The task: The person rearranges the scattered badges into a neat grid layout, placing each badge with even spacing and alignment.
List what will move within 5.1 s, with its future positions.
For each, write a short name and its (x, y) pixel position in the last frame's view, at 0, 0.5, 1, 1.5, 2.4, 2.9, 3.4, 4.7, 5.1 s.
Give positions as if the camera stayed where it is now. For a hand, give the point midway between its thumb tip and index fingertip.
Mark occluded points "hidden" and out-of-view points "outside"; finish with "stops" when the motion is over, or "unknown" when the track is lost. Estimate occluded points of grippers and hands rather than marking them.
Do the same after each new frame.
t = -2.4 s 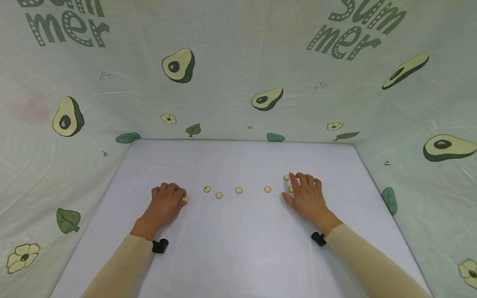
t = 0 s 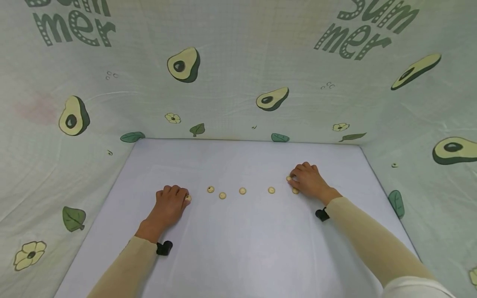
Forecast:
small round cream badge: (289, 178) (289, 178) (288, 178) (289, 178) (282, 167) (273, 163) stops
right hand: (293, 181) (293, 179) (292, 180) (292, 180) (286, 167) (278, 163) (278, 163) (279, 164) (281, 175)

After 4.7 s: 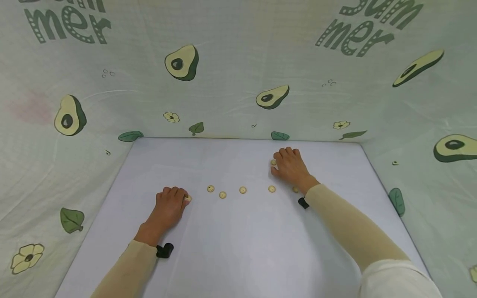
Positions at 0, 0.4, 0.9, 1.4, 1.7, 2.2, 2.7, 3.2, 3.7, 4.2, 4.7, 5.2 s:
small round cream badge: (272, 189) (272, 189) (272, 189) (272, 189) (271, 189) (272, 189) (272, 189) (273, 189) (272, 189) (276, 181) (276, 167) (264, 161)
right hand: (279, 163) (281, 174) (277, 187) (276, 188) (276, 191) (276, 190) (276, 190) (276, 190) (276, 190) (279, 182) (279, 168) (269, 161)

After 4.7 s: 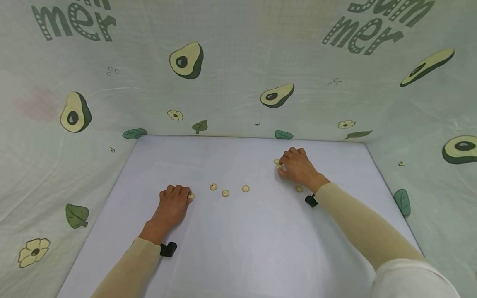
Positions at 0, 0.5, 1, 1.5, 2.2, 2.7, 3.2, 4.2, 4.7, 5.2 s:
small round cream badge: (279, 166) (268, 160) (261, 160) stops
right hand: (283, 167) (272, 161) (265, 160) (262, 160) (262, 160) (270, 162) (297, 177) (304, 190) stops

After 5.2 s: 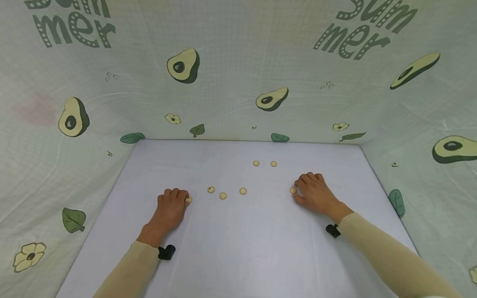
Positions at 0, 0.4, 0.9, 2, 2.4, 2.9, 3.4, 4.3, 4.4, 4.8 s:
small round cream badge: (293, 190) (293, 191) (291, 191) (290, 186) (286, 178) (274, 166) (255, 162) (234, 162) stops
right hand: (298, 191) (297, 191) (296, 192) (296, 187) (291, 179) (279, 166) (259, 163) (238, 162) stops

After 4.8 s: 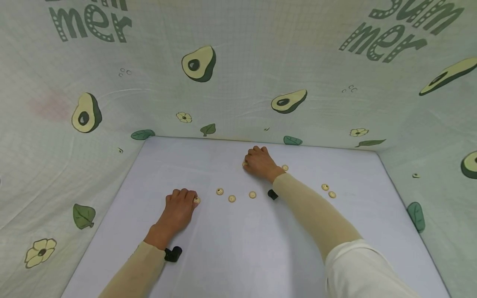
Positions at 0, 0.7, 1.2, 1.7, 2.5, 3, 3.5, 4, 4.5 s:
small round cream badge: (253, 195) (253, 195) (253, 195) (252, 195) (254, 195) (258, 191) (282, 183) (291, 183) (289, 183)
right hand: (247, 165) (255, 169) (257, 191) (256, 197) (256, 199) (261, 194) (285, 185) (295, 184) (293, 185)

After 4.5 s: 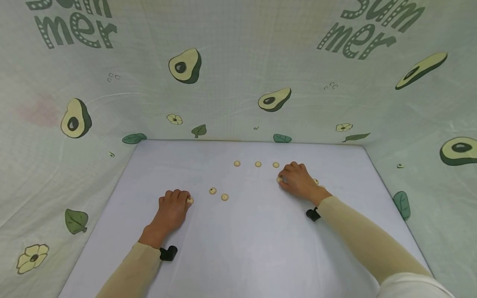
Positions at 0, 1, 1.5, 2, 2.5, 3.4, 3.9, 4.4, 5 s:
round cream badge with dark mark: (315, 181) (315, 181) (315, 181) (315, 181) (314, 181) (310, 181) (308, 180) (295, 178) (278, 178)
right hand: (282, 181) (281, 181) (299, 170) (320, 175) (321, 182) (314, 184) (313, 181) (300, 178) (282, 179)

